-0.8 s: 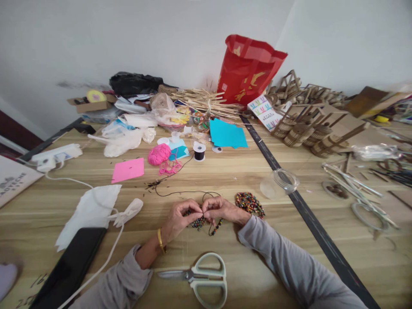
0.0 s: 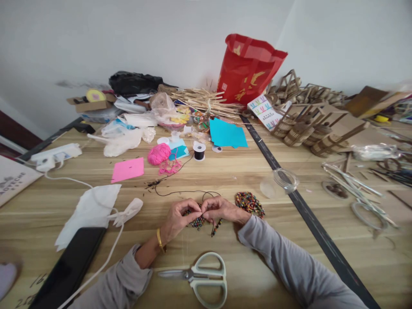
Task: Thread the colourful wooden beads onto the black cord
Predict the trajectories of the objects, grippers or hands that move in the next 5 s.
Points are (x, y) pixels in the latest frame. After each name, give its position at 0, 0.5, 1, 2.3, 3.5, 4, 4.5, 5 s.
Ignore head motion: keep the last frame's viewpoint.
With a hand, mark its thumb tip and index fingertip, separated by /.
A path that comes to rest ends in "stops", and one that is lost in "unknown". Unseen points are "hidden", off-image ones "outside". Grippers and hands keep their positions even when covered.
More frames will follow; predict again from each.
left hand: (203, 214)/(200, 214) (201, 228)/(201, 229) (201, 226)/(202, 232) (205, 223)/(209, 223) (201, 212)/(201, 214) stops

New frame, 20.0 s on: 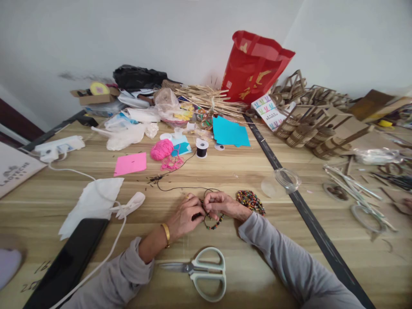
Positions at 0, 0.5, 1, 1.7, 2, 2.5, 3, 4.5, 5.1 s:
left hand: (204, 215)/(206, 219) (204, 217)/(206, 220) (204, 221)/(206, 223) (201, 204)/(203, 206) (202, 205)/(203, 206) (201, 205)/(201, 206) (201, 206)/(201, 206) (203, 208)/(205, 208) (204, 208)/(205, 208)

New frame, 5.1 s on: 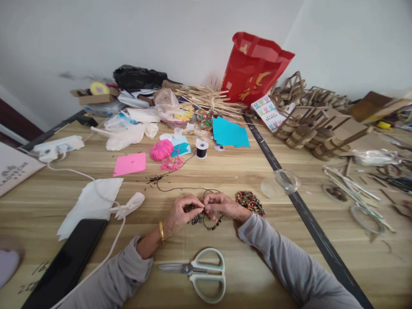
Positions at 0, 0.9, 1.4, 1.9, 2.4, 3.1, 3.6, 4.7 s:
left hand: (203, 209)/(204, 209) (204, 212)/(203, 212) (204, 211)/(204, 210) (204, 212)/(202, 210) (203, 210)/(196, 203) (204, 212)/(203, 212) (204, 215)/(201, 217) (206, 223)/(207, 226)
right hand: (206, 209)/(207, 210) (206, 213)/(207, 210) (205, 211)/(205, 209) (206, 211)/(204, 205) (203, 213)/(198, 208) (209, 205)/(208, 207) (205, 212)/(203, 211) (205, 207)/(204, 206)

